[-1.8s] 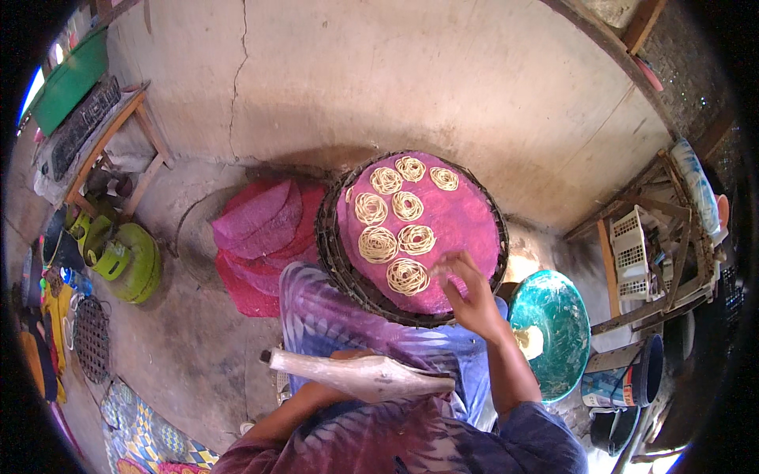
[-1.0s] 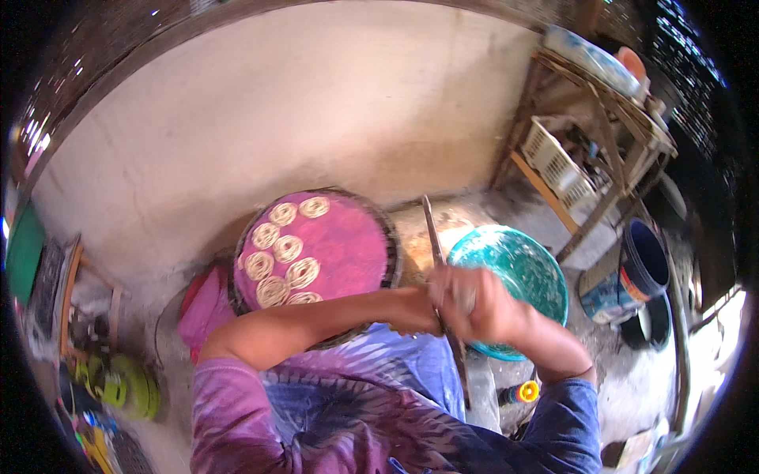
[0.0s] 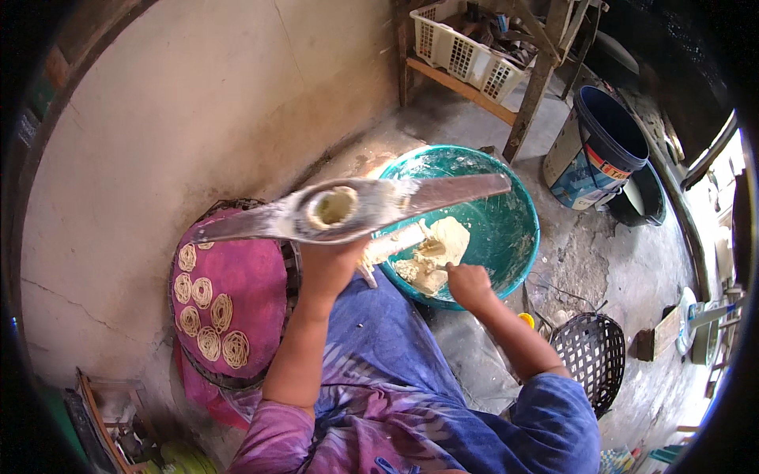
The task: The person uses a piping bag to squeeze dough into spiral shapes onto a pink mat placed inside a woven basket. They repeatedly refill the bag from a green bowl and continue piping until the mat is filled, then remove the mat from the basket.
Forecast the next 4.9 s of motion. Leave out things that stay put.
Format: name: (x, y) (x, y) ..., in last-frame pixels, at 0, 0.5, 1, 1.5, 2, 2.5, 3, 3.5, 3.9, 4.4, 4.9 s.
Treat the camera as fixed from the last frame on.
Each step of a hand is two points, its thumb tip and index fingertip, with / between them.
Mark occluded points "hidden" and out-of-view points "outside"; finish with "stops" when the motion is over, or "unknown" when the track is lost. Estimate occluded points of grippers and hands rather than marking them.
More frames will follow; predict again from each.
dough press barrel with dark wooden handles and brass tube: (334, 210) (342, 220) (264, 182) (385, 179) (360, 149) (378, 163) (359, 165) (357, 134) (370, 143) (330, 129) (205, 259)
pale wooden T-shaped plunger: (385, 246) (387, 246) (367, 198) (259, 174) (252, 200) (267, 197) (252, 205) (256, 230) (260, 201) (225, 191) (342, 322)
dough-covered metal knife: (439, 268) (433, 253) (434, 271) (493, 175) (483, 179) (486, 184) (469, 186) (485, 116) (450, 170) (435, 241) (452, 276)
left hand: (366, 226)/(350, 200) (377, 235)/(361, 206) (334, 193)/(313, 155) (404, 183)/(390, 157) (379, 150)/(370, 140) (396, 167)/(393, 149) (376, 161)/(367, 149) (397, 141)/(379, 115) (374, 139)/(365, 135) (333, 126)/(324, 116) (235, 251)/(227, 229)
right hand: (453, 277)/(454, 275) (451, 260)/(454, 256) (474, 273)/(465, 271) (538, 187)/(522, 169) (556, 220)/(539, 185) (546, 210)/(526, 175) (535, 207)/(520, 186) (505, 191)/(505, 153) (463, 226)/(458, 203) (457, 257)/(456, 251) (389, 277)/(316, 335)

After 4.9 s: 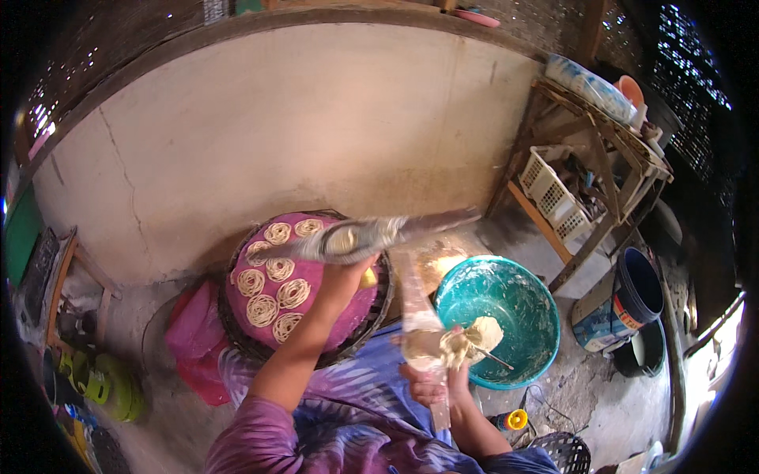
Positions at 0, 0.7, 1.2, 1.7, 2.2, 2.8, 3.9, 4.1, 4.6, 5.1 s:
dough press barrel with dark wooden handles and brass tube: (342, 242) (345, 350) (336, 316) (336, 275) (323, 278) (347, 281) (318, 284) (320, 278) (350, 260) (353, 264)
pale wooden T-shaped plunger: (425, 341) (367, 317) (377, 256) (342, 242) (331, 247) (353, 253) (328, 256) (332, 252) (357, 236) (362, 242)
left hand: (377, 252)/(373, 233) (374, 372)/(377, 353) (229, 188)/(305, 161) (261, 211)/(277, 199) (245, 207)/(259, 200) (258, 226)/(270, 221) (214, 209)/(225, 208) (222, 201)/(242, 199) (273, 203)/(293, 198) (277, 198)/(295, 197)
right hand: (471, 323)/(404, 342) (374, 379)/(387, 297) (446, 284)/(388, 354) (368, 241)/(377, 292) (360, 250)/(372, 300) (388, 265)/(356, 287) (366, 298)/(355, 279) (393, 250)/(374, 272) (391, 239)/(406, 285) (399, 246)/(413, 290)

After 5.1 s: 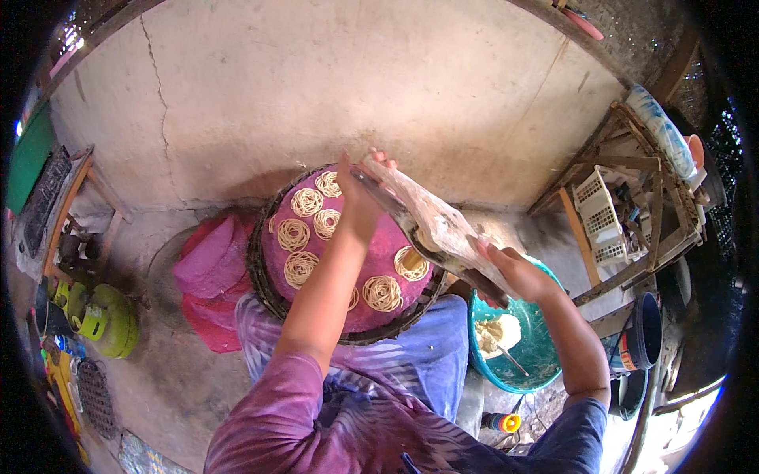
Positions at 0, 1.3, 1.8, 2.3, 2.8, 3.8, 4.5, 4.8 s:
dough press barrel with dark wooden handles and brass tube: (423, 243) (391, 217) (381, 219) (392, 228) (374, 202) (378, 197) (363, 187) (344, 213)
pale wooden T-shaped plunger: (439, 222) (400, 196) (392, 197) (403, 207) (387, 181) (383, 175) (363, 164) (302, 209)
left hand: (346, 148)/(369, 151) (316, 141)/(335, 140) (308, 138)/(325, 137) (317, 154)/(323, 158) (291, 117)/(306, 122) (302, 137)/(313, 139) (267, 136)/(276, 138) (164, 135)/(171, 153)
right hand: (481, 239)/(477, 285) (430, 204)/(432, 241) (426, 210)/(431, 246) (440, 207)/(398, 227) (432, 178)/(416, 218) (420, 171)/(430, 205) (378, 198)/(374, 200) (407, 181)/(412, 176)

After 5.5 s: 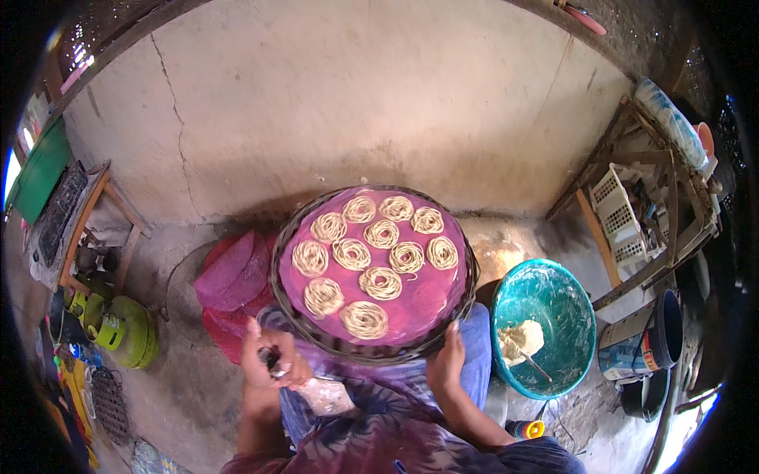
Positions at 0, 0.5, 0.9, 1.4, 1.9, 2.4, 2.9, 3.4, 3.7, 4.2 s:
dough press barrel with dark wooden handles and brass tube: (275, 361) (308, 384) (301, 386) (306, 389) (284, 371) (420, 314) (492, 363) (510, 301) (527, 271) (475, 200)
pale wooden T-shaped plunger: (323, 393) (335, 404) (330, 406) (335, 409) (312, 402) (423, 281) (528, 354) (570, 339) (571, 309) (528, 277)
left hand: (241, 319)/(280, 368) (281, 346)/(320, 395) (273, 349)/(315, 396) (278, 350)/(317, 396) (166, 304)/(225, 365) (437, 328)/(440, 299) (484, 387)/(479, 388) (514, 303)/(510, 293) (538, 288)/(545, 274) (493, 192)/(490, 200)
right hand: (454, 323)/(442, 315) (435, 314)/(414, 302) (433, 299)/(417, 288) (425, 305)/(407, 294) (430, 319)/(419, 302) (479, 300)/(474, 340) (518, 366)/(517, 311) (604, 286)/(604, 276) (609, 315)/(604, 311) (523, 366)/(522, 367)

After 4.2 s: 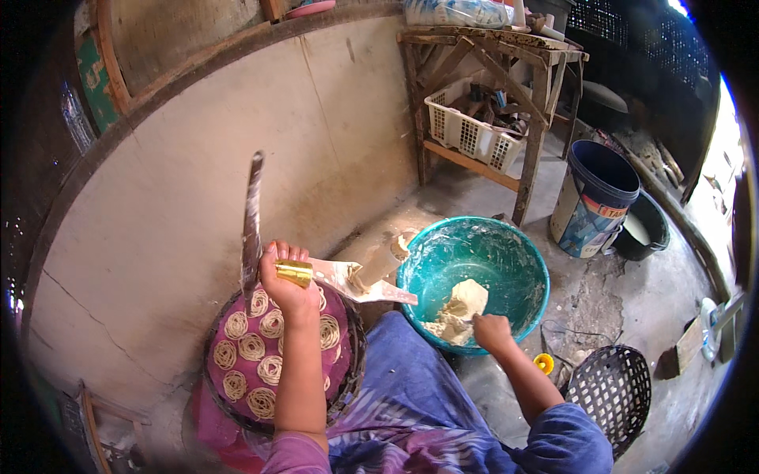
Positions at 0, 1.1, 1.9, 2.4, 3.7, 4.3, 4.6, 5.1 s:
dough press barrel with dark wooden handles and brass tube: (259, 263) (226, 278) (243, 268) (332, 231) (234, 289) (390, 243) (411, 236) (404, 237)
pale wooden T-shaped plunger: (359, 280) (343, 279) (353, 269) (403, 245) (202, 305) (244, 286) (266, 276) (302, 260)
dough-covered metal knife: (467, 320) (450, 319) (435, 301) (463, 282) (452, 312) (484, 256) (446, 234) (454, 229)
left hand: (267, 246)/(273, 252) (233, 261)/(246, 269) (254, 250)/(262, 252) (364, 228)/(360, 219) (248, 282)/(226, 271) (388, 237)/(376, 232) (417, 238)/(405, 225) (405, 237)/(391, 227)
right hand: (479, 326)/(480, 326) (470, 342)/(463, 323) (467, 328)/(450, 311) (481, 312)/(471, 294) (472, 321)/(464, 318) (518, 258)/(502, 262) (487, 246)/(464, 221) (499, 249)/(474, 223)

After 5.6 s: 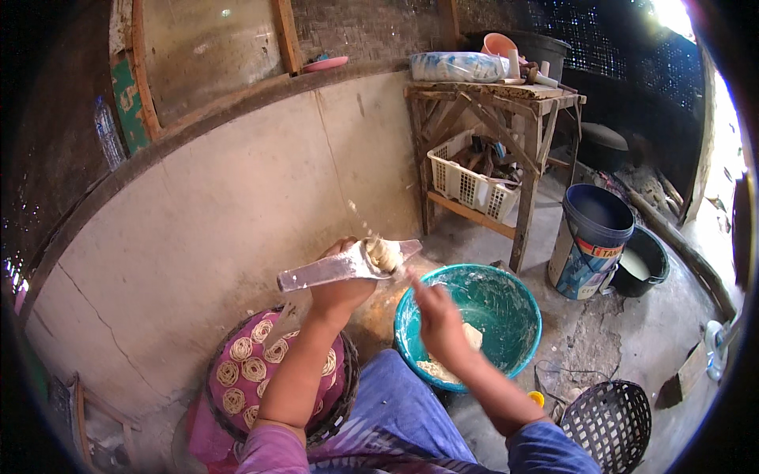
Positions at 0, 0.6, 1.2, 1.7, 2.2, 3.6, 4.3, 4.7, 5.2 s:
dough press barrel with dark wooden handles and brass tube: (370, 260) (318, 256) (120, 410) (168, 418) (231, 411) (281, 368) (275, 371) (296, 376) hidden
pale wooden T-shaped plunger: (285, 322) (239, 325) (230, 416) (280, 449) (369, 391) (283, 334) (268, 344) (288, 352) (229, 453)
dough-covered metal knife: (401, 265) (413, 286) (466, 365) (466, 365) (466, 365) (466, 365) (466, 365) (466, 365) hidden
left hand: (372, 260)/(362, 252) (320, 255)/(304, 250) (125, 404)/(132, 400) (176, 414)/(184, 416) (252, 408)/(240, 392) (199, 317)/(219, 299) (195, 333)/(205, 324) (213, 339)/(223, 334) (103, 407)/(134, 437)
right hand: (423, 308)/(412, 273) (446, 336)/(441, 320) (513, 383)/(477, 390) (512, 387)/(480, 386) (393, 369)/(342, 398) (317, 341)/(329, 380) (284, 353)/(311, 366) (314, 364)/(336, 379) (356, 356)/(360, 356)

